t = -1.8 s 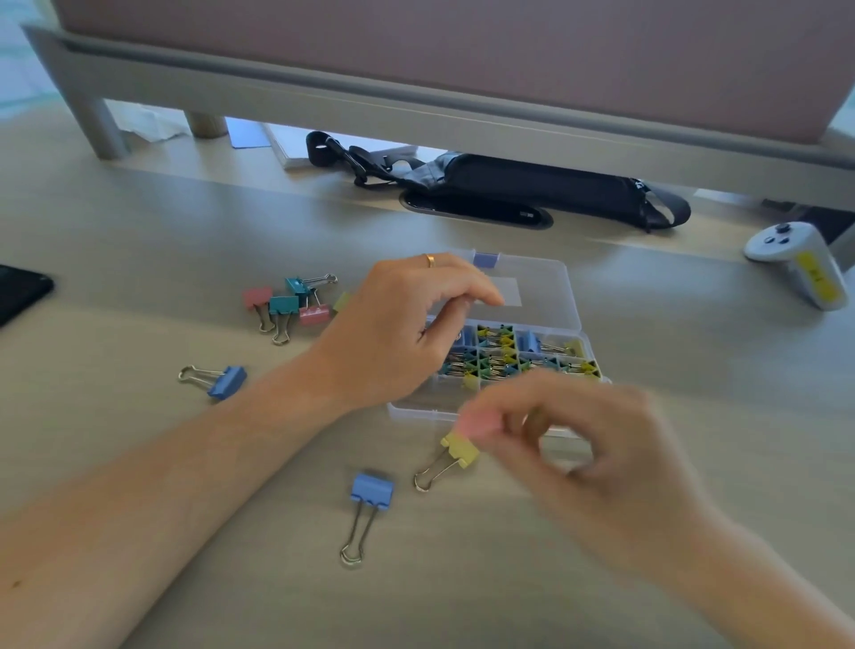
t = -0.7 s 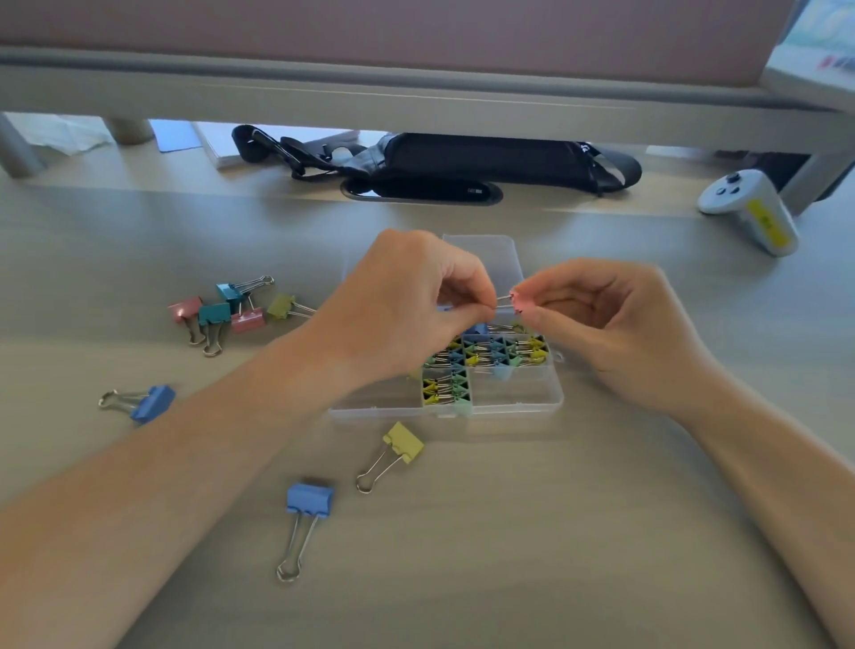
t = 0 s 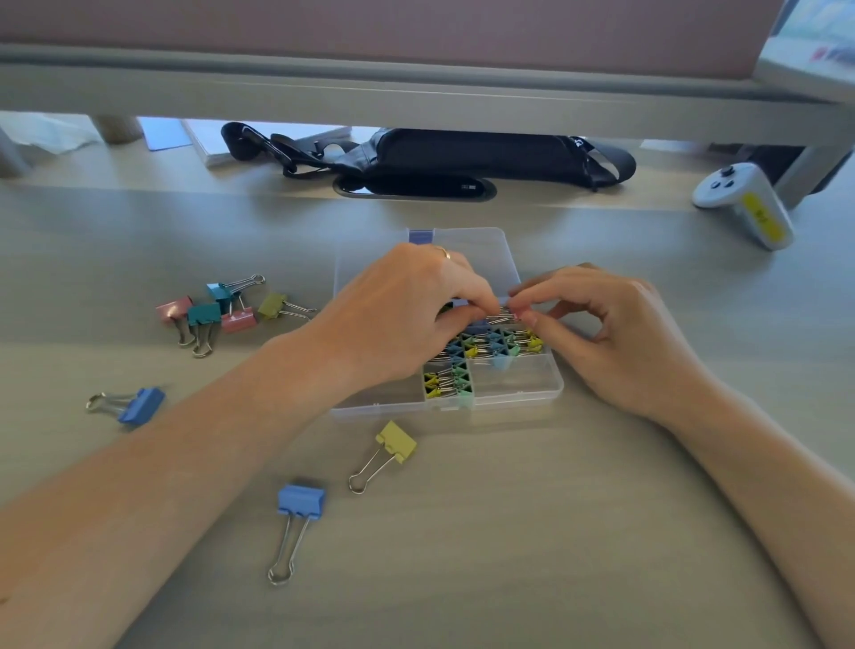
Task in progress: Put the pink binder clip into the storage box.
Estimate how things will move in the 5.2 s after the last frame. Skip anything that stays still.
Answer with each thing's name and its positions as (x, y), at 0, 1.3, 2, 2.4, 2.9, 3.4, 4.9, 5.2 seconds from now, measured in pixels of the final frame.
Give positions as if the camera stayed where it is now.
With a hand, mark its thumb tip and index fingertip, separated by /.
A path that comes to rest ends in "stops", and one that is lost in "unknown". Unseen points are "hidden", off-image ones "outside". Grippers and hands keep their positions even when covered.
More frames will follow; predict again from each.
left hand: (486, 310)/(505, 302) (446, 311)/(491, 317) (446, 308)/(487, 321) (443, 307)/(471, 326) (443, 304)/(475, 320) (447, 308)/(480, 297) (452, 316)/(484, 304) (417, 300)/(442, 266)
right hand: (526, 314)/(510, 305) (540, 328)/(511, 325) (537, 322)/(512, 324) (542, 321)/(518, 324) (540, 323)/(513, 318) (548, 317)/(514, 305) (536, 332)/(509, 304) (521, 341)/(494, 290)

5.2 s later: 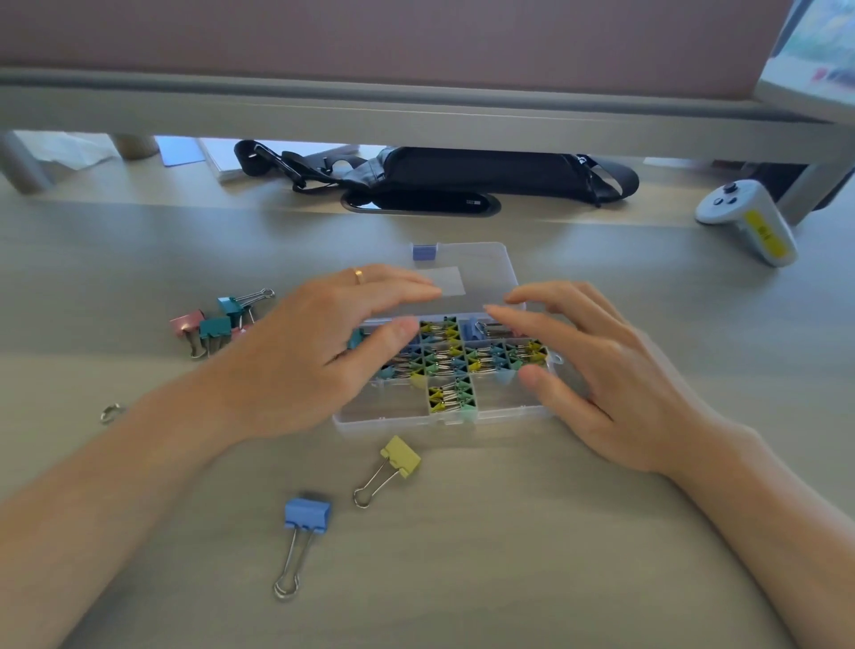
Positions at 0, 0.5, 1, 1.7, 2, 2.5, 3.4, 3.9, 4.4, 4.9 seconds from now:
blue binder clip: (306, 518) (306, 518) (310, 526) (284, 439) (273, 435) (266, 417) (354, 341) (397, 323) (402, 341) (403, 386)
yellow binder clip: (399, 458) (404, 437) (394, 436) (309, 438) (307, 379) (303, 365) (303, 365) (303, 365) (303, 365) hidden
blue binder clip: (152, 413) (152, 413) (159, 420) (167, 430) (241, 418) (236, 411) stops
left hand: (422, 318)/(447, 284) (413, 416)/(411, 294) (236, 297)/(254, 306) (148, 274)/(179, 251) (197, 262)/(218, 224) (155, 281)/(196, 280) (332, 345)/(334, 320) (368, 346)/(358, 317) (349, 346)/(353, 337) (357, 377)/(362, 382)
right hand: (524, 357)/(498, 307) (481, 413)/(473, 297) (285, 606)/(265, 562) (322, 500)/(291, 467) (320, 473)/(294, 449) (258, 443)/(259, 413) (374, 377)/(375, 333) (407, 318)/(408, 295) (407, 349)/(406, 323) (441, 388)/(407, 366)

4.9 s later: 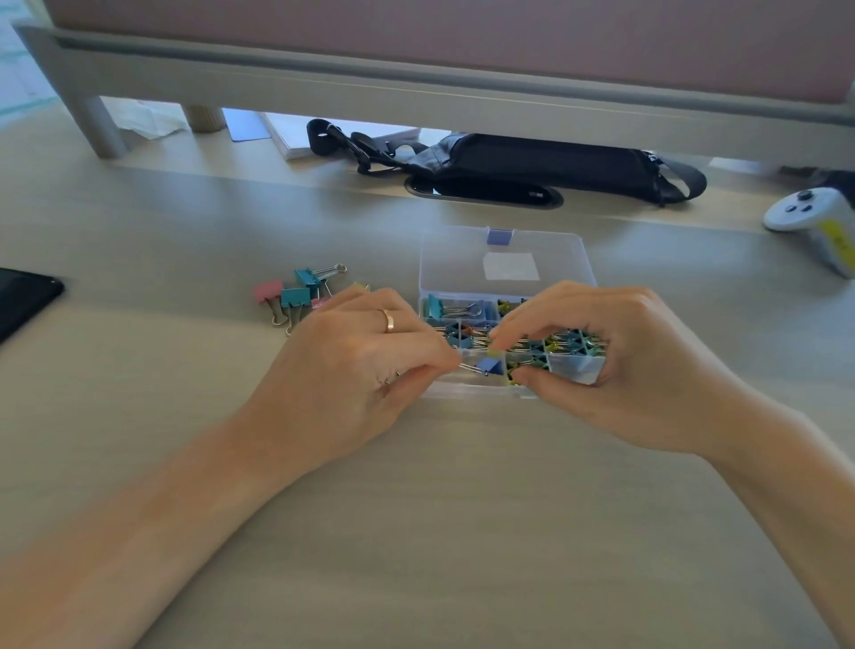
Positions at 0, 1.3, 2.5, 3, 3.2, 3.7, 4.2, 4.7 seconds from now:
blue binder clip: (488, 365) (500, 381) stops
yellow binder clip: hidden (385, 343) (452, 337) (451, 377) (450, 382) stops
left hand: (446, 352)/(447, 358) (365, 368)/(400, 337) (445, 358)/(453, 333) (433, 375)/(452, 366) (434, 374)/(450, 367) (444, 377)/(464, 369) (448, 395)/(444, 389) (448, 394)/(444, 394)
right hand: (525, 371)/(496, 346) (495, 389)/(504, 385) (511, 335)/(499, 331) (499, 361)/(493, 368) (499, 366)/(497, 376) (503, 370)/(490, 381) (501, 385)/(499, 396) (502, 383)/(496, 388)

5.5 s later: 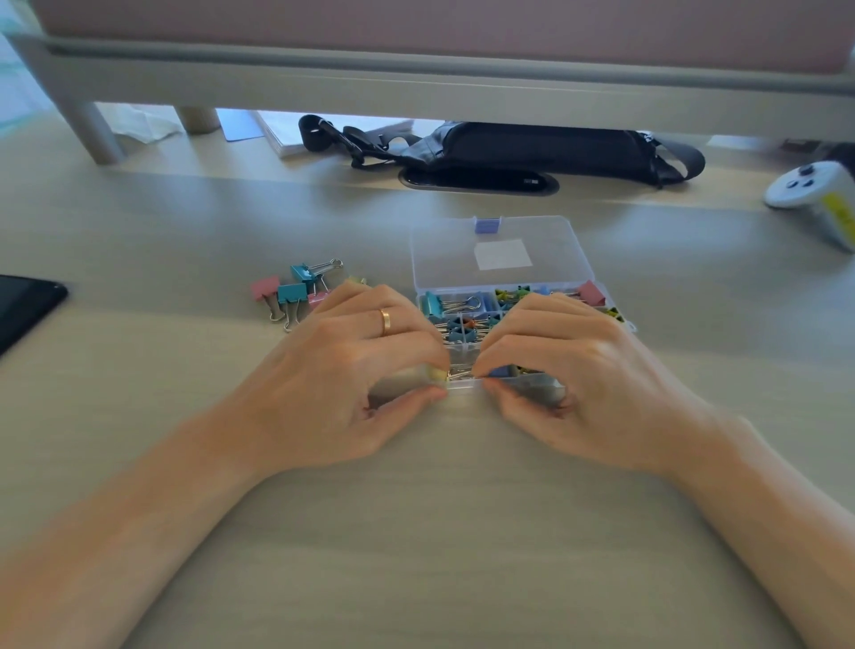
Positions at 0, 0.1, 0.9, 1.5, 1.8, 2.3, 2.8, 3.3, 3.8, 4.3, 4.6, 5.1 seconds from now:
blue binder clip: hidden hidden (423, 322) (381, 322) stops
teal binder clip: (303, 273) (303, 273) (303, 273) (303, 273) (313, 279) (331, 283) (498, 297) (505, 300) (493, 355) (493, 359) (488, 362) (484, 366)
teal binder clip: (291, 293) (291, 293) (291, 293) (291, 293) (315, 297) (356, 308) (355, 306) (355, 302) stops
pink binder clip: (317, 298) (317, 298) (317, 298) (317, 298) (344, 301) (385, 299) hidden hidden hidden hidden hidden hidden
left hand: (442, 380)/(438, 363) (430, 380)/(429, 339) (421, 346)/(427, 307) (283, 274)/(314, 249) (301, 294)/(328, 275) (346, 299)/(341, 269) (489, 313)/(488, 297) (460, 300)/(468, 293) (447, 352)/(464, 355) (469, 380)/(476, 359) (465, 378)/(471, 363) (466, 379)/(459, 365)
right hand: (494, 373)/(485, 376) (493, 377)/(487, 376) (514, 341)/(505, 324) (508, 336)/(498, 326) (507, 333)/(496, 331) (519, 314)/(505, 313) (518, 313)/(513, 275) (521, 313)/(519, 287) (503, 370)/(505, 338) (508, 370)/(505, 357) (500, 366)/(502, 364) (495, 374)/(496, 366)

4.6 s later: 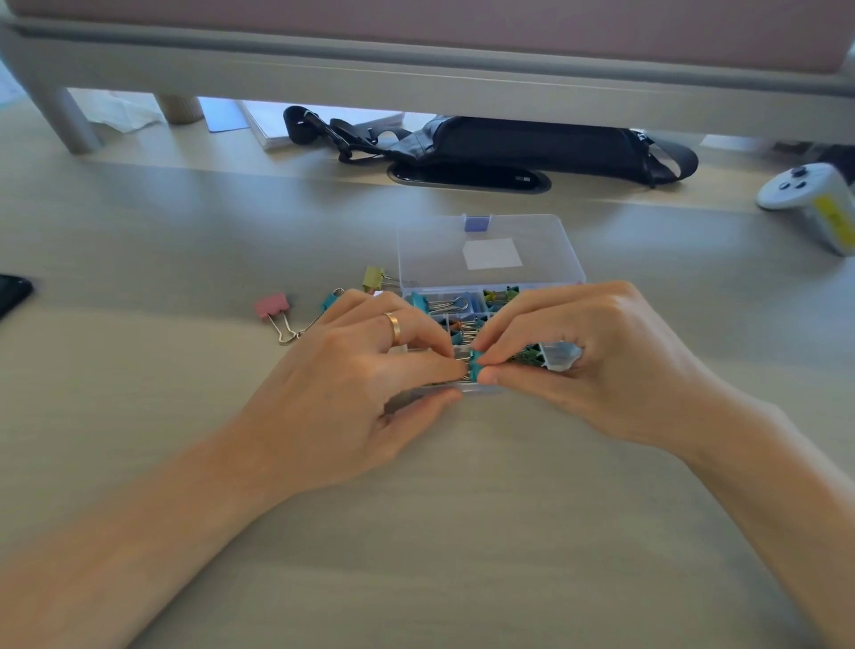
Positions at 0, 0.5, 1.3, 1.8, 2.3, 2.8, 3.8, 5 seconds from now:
pink binder clip: (272, 306) (272, 306) (272, 306) (272, 306) (272, 306) (272, 306) (283, 307) (427, 356)
left hand: (450, 383)/(456, 367) (451, 383)/(444, 368) (450, 386)/(437, 370) (452, 382)/(444, 364) (450, 385)/(437, 368) (455, 383)/(433, 371) (299, 319)/(307, 307) (443, 378)/(448, 361)
right hand: (486, 370)/(488, 368) (481, 378)/(483, 370) (479, 380)/(481, 365) (478, 382)/(476, 367) (477, 382)/(481, 369) (477, 378)/(481, 364) (579, 271)/(551, 270) (467, 374)/(470, 358)

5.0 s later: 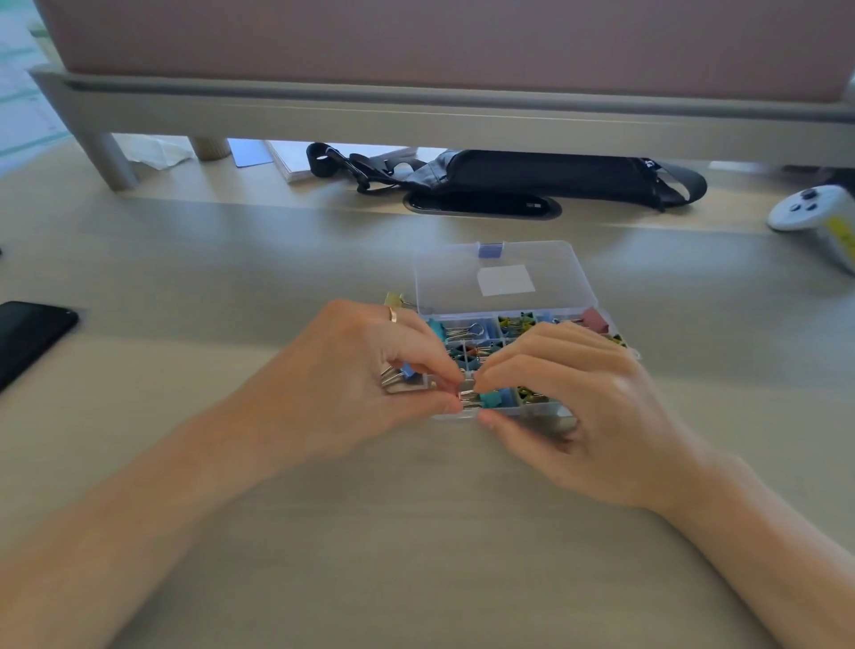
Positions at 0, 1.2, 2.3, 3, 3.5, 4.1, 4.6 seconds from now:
blue binder clip: (406, 371) hidden hidden (406, 361) (430, 314) (628, 387) (628, 398)
left hand: (461, 404)/(466, 388) (456, 395)/(447, 396) (455, 409)/(443, 393) (403, 372)/(400, 338) (442, 334)/(417, 310) (601, 418)/(587, 387) (583, 406)/(574, 408)
right hand: (484, 400)/(487, 384) (484, 395)/(484, 394) (485, 401)/(495, 384) (603, 298)/(571, 291) (623, 285)/(594, 263) (665, 394)/(647, 390) (647, 408)/(614, 397)

